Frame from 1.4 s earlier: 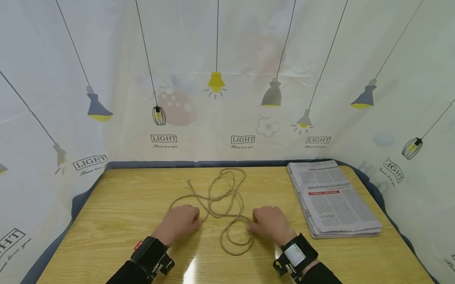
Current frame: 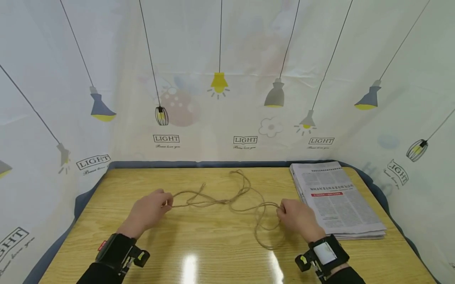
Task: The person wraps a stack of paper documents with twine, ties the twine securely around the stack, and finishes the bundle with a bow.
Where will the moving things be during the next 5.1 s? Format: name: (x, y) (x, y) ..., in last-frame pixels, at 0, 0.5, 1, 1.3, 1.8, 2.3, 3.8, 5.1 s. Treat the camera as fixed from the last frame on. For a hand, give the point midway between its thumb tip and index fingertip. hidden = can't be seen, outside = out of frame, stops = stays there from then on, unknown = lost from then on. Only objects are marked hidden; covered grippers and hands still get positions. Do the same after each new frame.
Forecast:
tan jute twine: (230, 201) (234, 202) (231, 201) (235, 201) (232, 205) (237, 204) (242, 209) (222, 210)
left hand: (174, 206) (175, 212) (188, 212) (191, 213) (172, 213) (153, 211) (209, 184) (221, 227)
right hand: (279, 209) (285, 211) (234, 208) (218, 213) (246, 201) (264, 198) (274, 223) (232, 198)

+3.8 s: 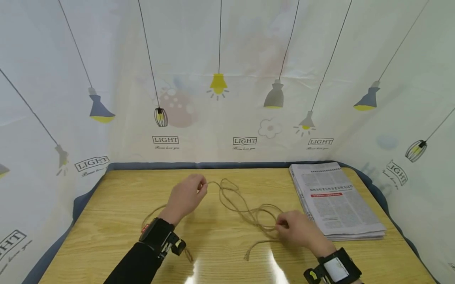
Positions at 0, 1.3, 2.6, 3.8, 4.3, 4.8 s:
tan jute twine: (242, 210) (222, 212) (222, 202) stops
left hand: (208, 185) (221, 228) (184, 189) (116, 197) (137, 195) (213, 204)
right hand: (274, 224) (232, 199) (264, 190) (324, 189) (315, 192) (257, 212)

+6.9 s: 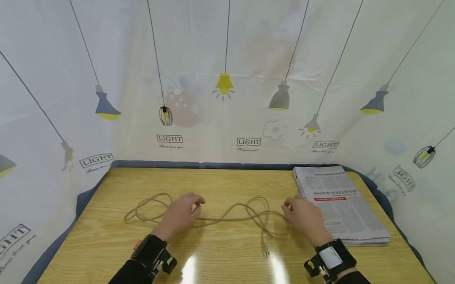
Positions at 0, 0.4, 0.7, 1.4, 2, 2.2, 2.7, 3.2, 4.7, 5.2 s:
tan jute twine: (227, 217) (236, 218) (235, 219) (236, 231) (234, 234) (232, 230) (229, 225) (228, 230) stops
left hand: (203, 202) (231, 219) (230, 225) (230, 227) (228, 227) (224, 228) (221, 224) (220, 215) (146, 184) (192, 215)
right hand: (281, 205) (258, 195) (249, 202) (279, 180) (326, 178) (331, 180) (323, 176) unknown

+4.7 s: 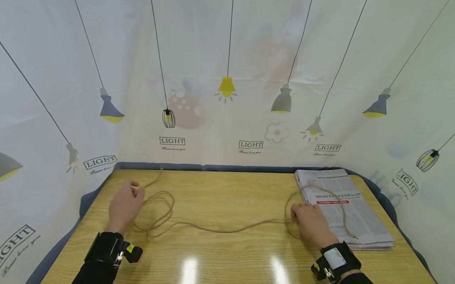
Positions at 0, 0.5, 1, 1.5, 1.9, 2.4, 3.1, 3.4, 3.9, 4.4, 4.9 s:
tan jute twine: (226, 231) (228, 230) (230, 229) (230, 229) (229, 225) (230, 241) (233, 221) (230, 224) (228, 232) (229, 232) (229, 241)
left hand: (149, 186) (195, 217) (194, 223) (183, 230) (165, 224) (160, 212) (165, 221) (166, 219) (154, 221) (150, 224) (144, 231)
right hand: (293, 214) (290, 209) (292, 210) (308, 208) (317, 207) (286, 223) (333, 213) (297, 215) (292, 226) (303, 228) (311, 237)

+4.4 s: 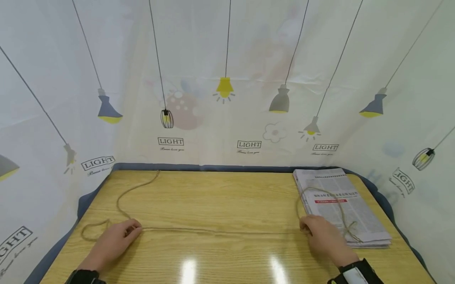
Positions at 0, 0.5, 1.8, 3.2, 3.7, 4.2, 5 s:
tan jute twine: (227, 232) (228, 241) (230, 251) (229, 241) (228, 244) (229, 245) (227, 256)
left hand: (148, 225) (142, 232) (146, 245) (152, 239) (149, 239) (149, 239) (145, 246)
right hand: (301, 227) (310, 236) (351, 245) (291, 216) unknown

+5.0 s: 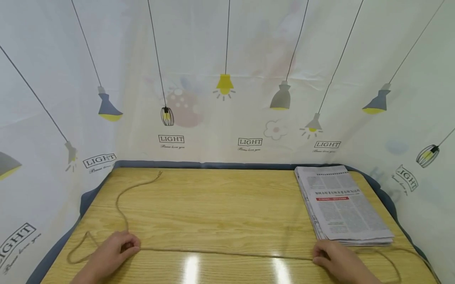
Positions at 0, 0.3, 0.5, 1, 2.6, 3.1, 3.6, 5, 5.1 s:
stack of newspapers: (341, 204) (341, 204) (341, 204) (341, 204) (339, 204) (339, 204) (338, 204) (303, 203) (299, 200)
left hand: (146, 243) (146, 246) (147, 245) (157, 224) (312, 227) (314, 230) (311, 230) (276, 200) (271, 198)
right hand: (309, 255) (311, 254) (312, 254) (313, 230) (366, 218) unknown

